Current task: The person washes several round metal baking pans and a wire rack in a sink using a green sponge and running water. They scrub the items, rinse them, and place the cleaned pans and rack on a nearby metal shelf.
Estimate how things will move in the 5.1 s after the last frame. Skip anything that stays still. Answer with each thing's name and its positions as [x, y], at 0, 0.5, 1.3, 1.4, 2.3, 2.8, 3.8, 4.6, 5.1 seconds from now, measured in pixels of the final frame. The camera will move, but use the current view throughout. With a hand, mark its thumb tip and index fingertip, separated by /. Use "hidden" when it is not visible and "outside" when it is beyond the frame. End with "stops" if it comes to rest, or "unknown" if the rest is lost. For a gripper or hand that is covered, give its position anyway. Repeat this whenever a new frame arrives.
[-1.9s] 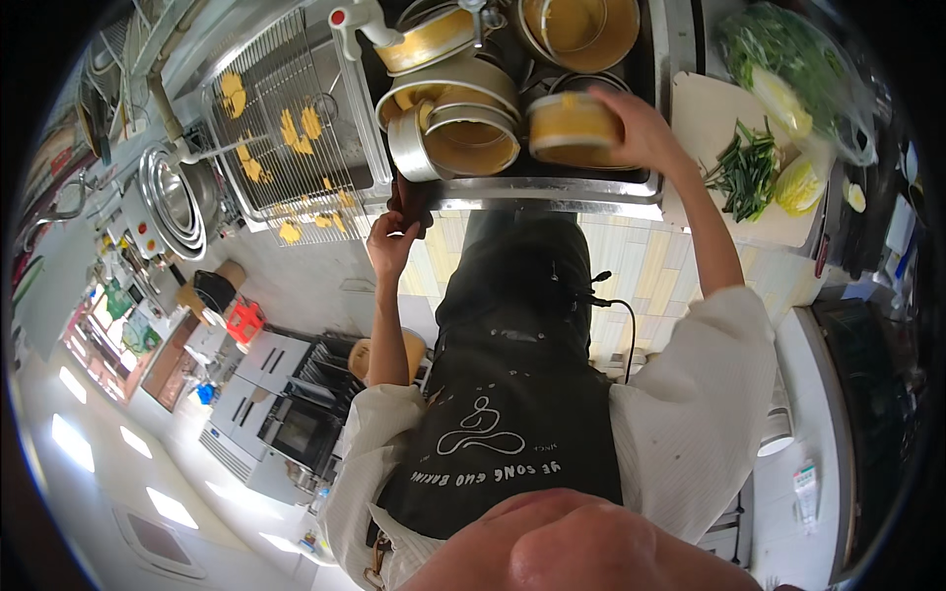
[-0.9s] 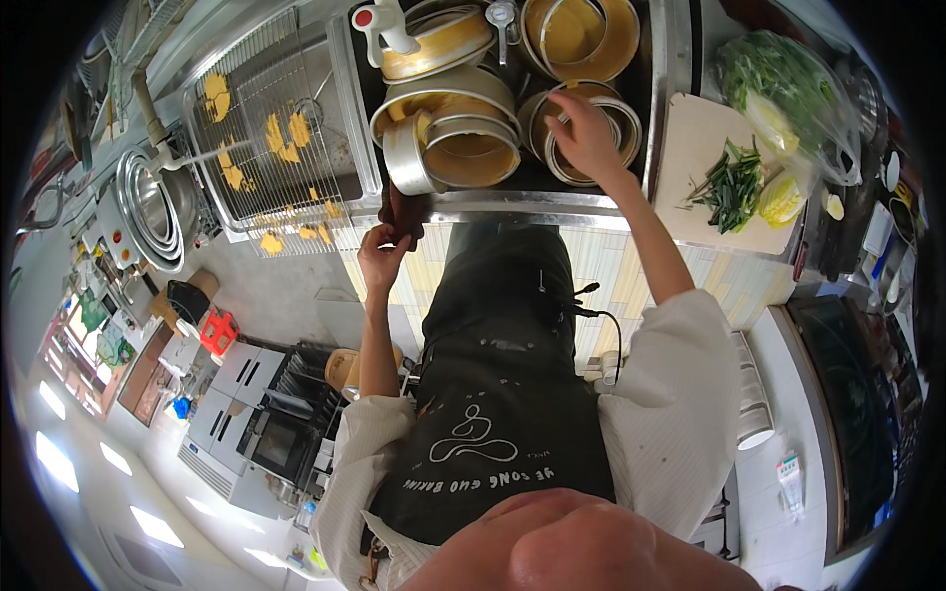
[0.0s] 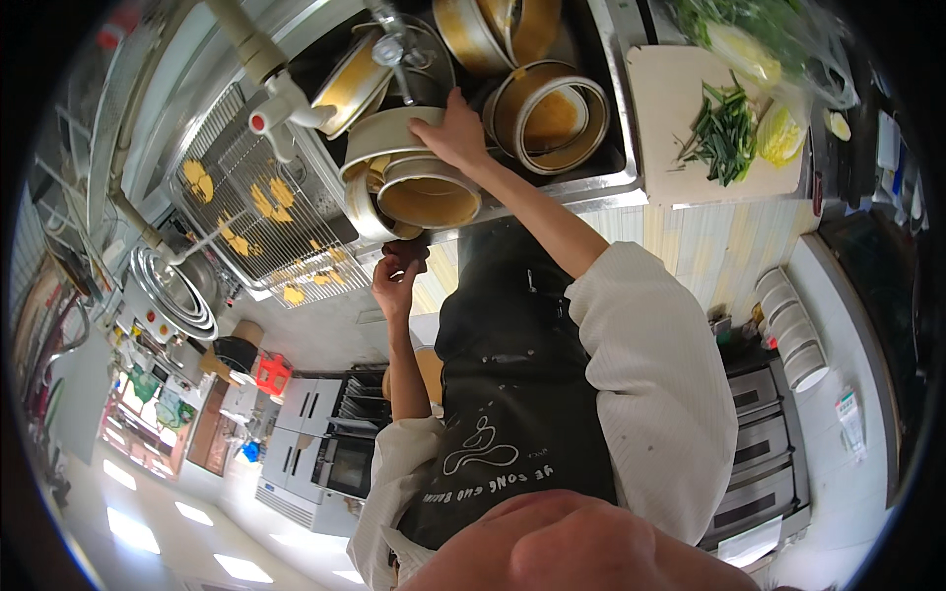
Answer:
dark brown cloth: [406, 254] [409, 255] [414, 238] [416, 236] [415, 238] [416, 240] [429, 200] [365, 142] [373, 206]
white plastic rice spoon: hidden hidden hidden hidden hidden hidden [373, 180] [339, 312] [224, 290]
green scouring sponge: hidden hidden hidden hidden hidden hidden [431, 155] [387, 283] [238, 270]
left hand: [414, 262]/[399, 258] [412, 260]/[397, 256] [429, 255]/[413, 254] [428, 255]/[414, 254] [431, 258]/[415, 256] [432, 257]/[416, 255] [413, 221]/[406, 223] [330, 266]/[320, 265] [335, 288]/[329, 285]
right hand: [411, 122]/[459, 87] [380, 135]/[405, 83] [478, 86]/[481, 86] [479, 93]/[482, 91] [480, 102]/[480, 101] [490, 103]/[488, 103] [485, 59]/[514, 55] [498, 111]/[504, 122] [258, 168]/[262, 166]

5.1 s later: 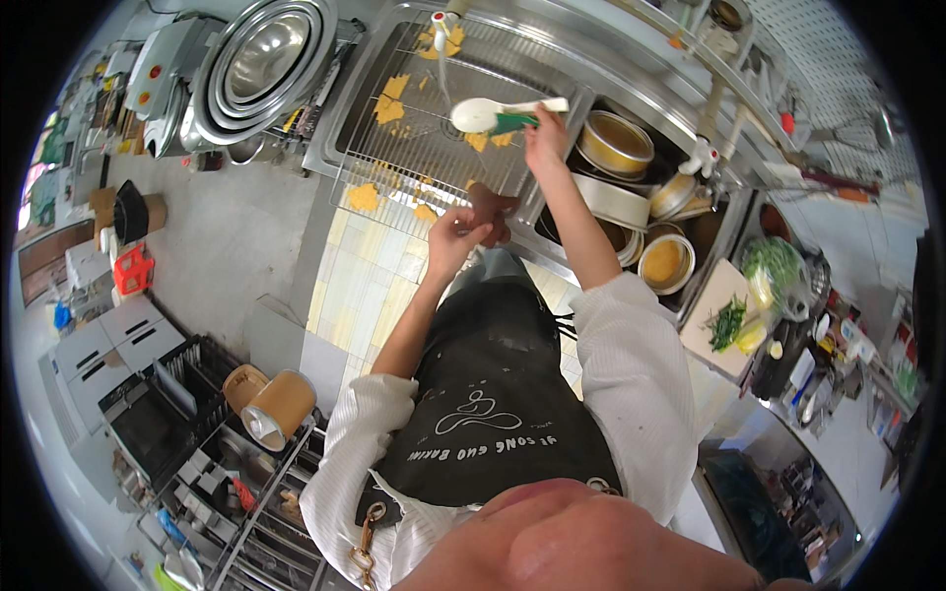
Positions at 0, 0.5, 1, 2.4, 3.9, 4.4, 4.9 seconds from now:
dark brown cloth: [491, 210] [412, 277] [424, 241] [639, 95] stops
white plastic rice spoon: [495, 112] [416, 56] [416, 56] [416, 56] [448, 90] [456, 68] [441, 76]
green scouring sponge: [514, 123] [453, 67] stops
left hand: [487, 227]/[475, 219] [412, 284]/[399, 279] [420, 267]/[406, 261] [429, 314]/[423, 306] [451, 117]/[463, 121] [463, 123]/[452, 99] [443, 120]/[435, 121]
right hand: [538, 102]/[541, 105] [437, 84]/[434, 89] [455, 84]/[455, 83] [452, 70]/[439, 74] [454, 123]/[449, 136] [458, 87]/[455, 92] [459, 83]/[464, 86]

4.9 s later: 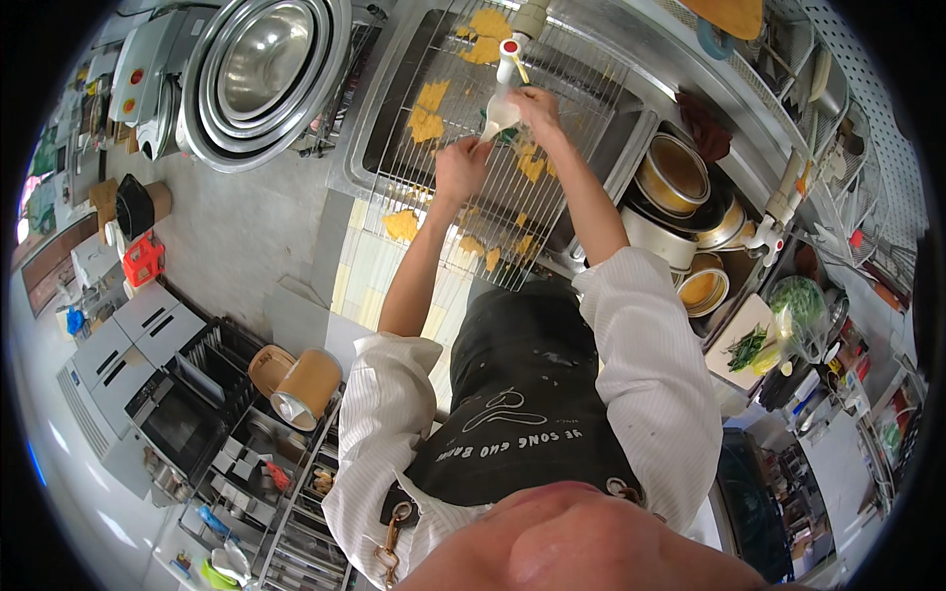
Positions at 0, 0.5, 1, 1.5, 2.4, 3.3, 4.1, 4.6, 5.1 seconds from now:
white plastic rice spoon: [500, 117] [510, 73] [493, 71] [478, 71] [509, 79] outside hidden hidden hidden
green scouring sponge: [507, 133] [507, 133] [507, 133] [507, 133] [507, 133] [507, 133] [507, 133] [507, 133] [490, 145]
metal wire rack: [485, 151] [485, 151] [485, 151] [485, 151] [485, 151] [485, 151] [485, 151] [479, 155] [449, 177]
left hand: [490, 145]/[479, 142] [492, 95]/[496, 87] [467, 96]/[465, 86] [489, 94]/[492, 82] [422, 284]/[423, 277] [457, 297]/[456, 287] [456, 297]/[451, 287] [473, 250]/[475, 248] [402, 280]/[404, 281]
right hand: [505, 91]/[508, 93] [507, 97]/[513, 88] [484, 61]/[484, 65] [492, 56]/[476, 58] [501, 124]/[501, 110] [805, 46]/[799, 18] [807, 171]/[814, 156] [557, 168]/[548, 151] [514, 136]/[511, 109]

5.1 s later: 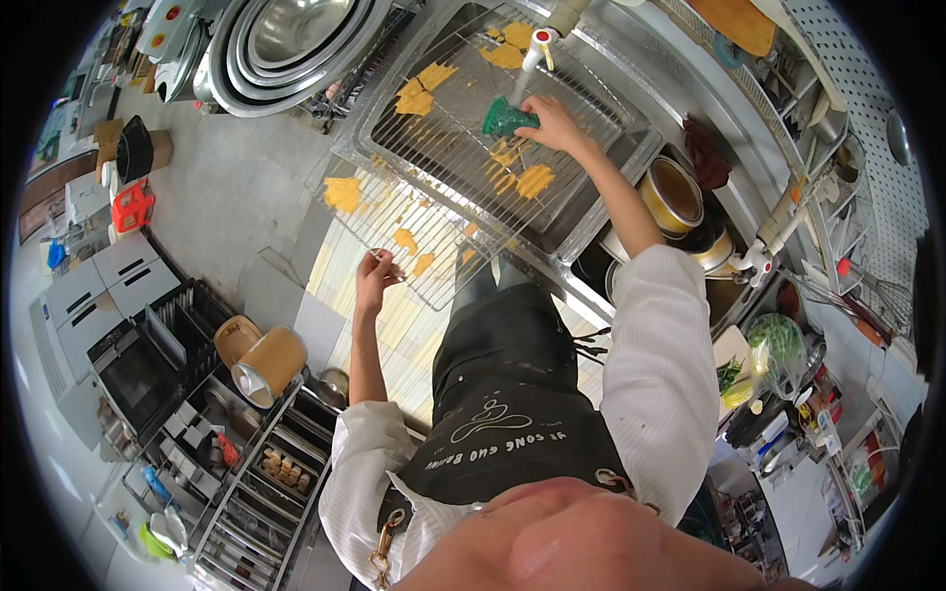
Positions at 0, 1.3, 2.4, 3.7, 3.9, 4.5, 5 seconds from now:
green scouring sponge: [507, 118] [501, 87] [509, 82] [431, 102] [450, 87] [477, 129] [485, 140]
metal wire rack: [455, 155] [452, 175] [438, 185] [433, 183] [431, 170] [426, 155] [427, 160]
left hand: [387, 255]/[389, 257] [444, 252]/[433, 256] [432, 297]/[419, 298] [402, 272]/[386, 276] [392, 239]/[376, 251] [388, 207]/[372, 230] [392, 214]/[377, 233]
right hand: [523, 133]/[526, 106] [498, 102]/[496, 92] [505, 111]/[511, 89] [451, 114]/[446, 101] [463, 98]/[462, 90] [483, 159]/[476, 137] [490, 181]/[488, 150]

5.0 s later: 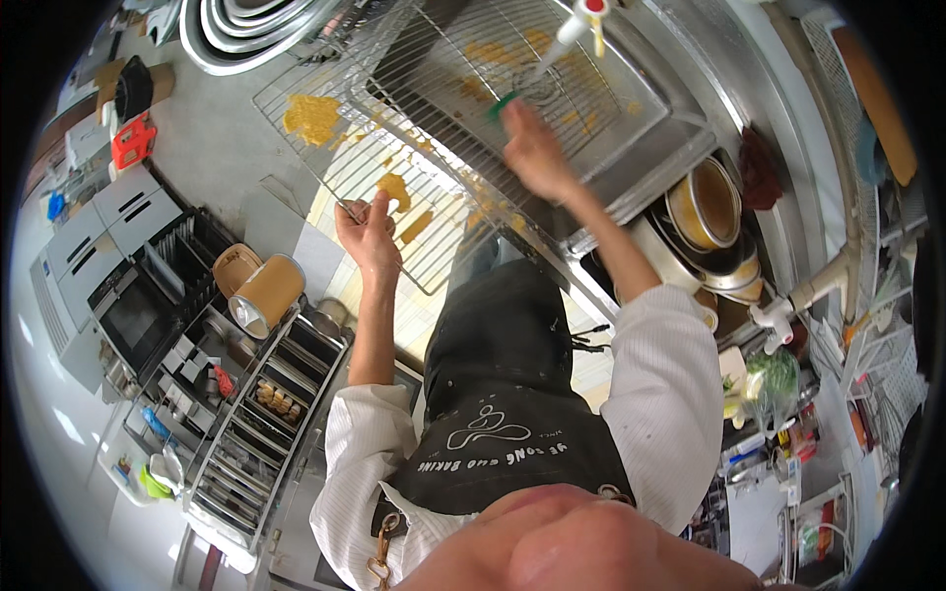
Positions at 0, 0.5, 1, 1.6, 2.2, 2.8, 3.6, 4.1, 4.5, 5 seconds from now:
green scouring sponge: [504, 106] [537, 128] [609, 83] [579, 38] [526, 6] [523, 60] [574, 87] [569, 109] [645, 140] [554, 396]
metal wire rack: [426, 130] [426, 133] [424, 131] [431, 122] [431, 144] [430, 136] [426, 150] [413, 150] [439, 148] [495, 227]
left hand: [381, 190]/[362, 212] [377, 190]/[356, 212] [373, 193]/[351, 210] [372, 203]/[351, 217] [388, 236]/[368, 253] [385, 214]/[364, 233] [349, 228]/[357, 216] [306, 210]/[323, 217] [312, 196]/[320, 198] [427, 59]/[423, 57]
right hand: [505, 150]/[508, 112] [520, 165]/[542, 130] [589, 89]/[613, 87] [547, 58]/[565, 37] [512, 26]/[519, 8] [555, 43]/[528, 44] [556, 83]/[573, 81] [549, 89]/[571, 88] [638, 113]/[653, 122] [581, 386]/[581, 374]

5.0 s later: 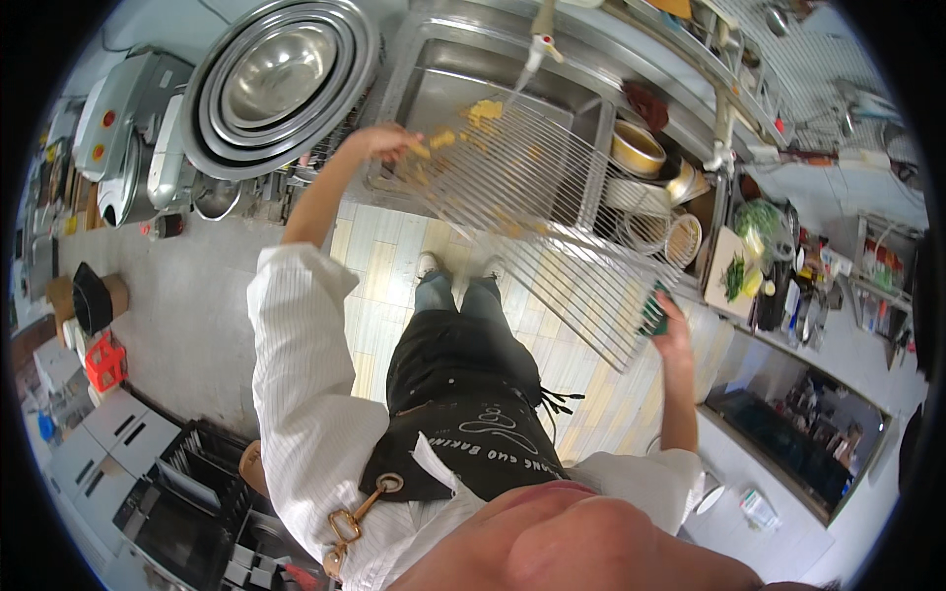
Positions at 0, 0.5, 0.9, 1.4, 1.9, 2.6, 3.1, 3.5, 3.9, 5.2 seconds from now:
green scouring sponge: [653, 310] [508, 237] [530, 249] [598, 242] stops
metal wire rack: [535, 225] [512, 168] [487, 165] [521, 144] [522, 137] [514, 129] [501, 118] [527, 127] [505, 163] [462, 210]
left hand: [421, 139]/[409, 146] [411, 219]/[425, 215] [453, 183]/[442, 168] [466, 145]/[476, 140] [473, 140]/[484, 130] [466, 130]/[491, 121] [467, 133]/[488, 124] [476, 134]/[476, 115] [474, 214]/[478, 212] [415, 277]/[416, 288]
right hand: [663, 291]/[655, 288] [509, 211]/[506, 210] [525, 242]/[525, 225] [561, 253]/[589, 234] [477, 206]/[519, 213] [400, 179]/[417, 162] [503, 219]/[501, 196] [505, 184]/[506, 175] [595, 196]/[591, 189] [583, 224]/[592, 196]

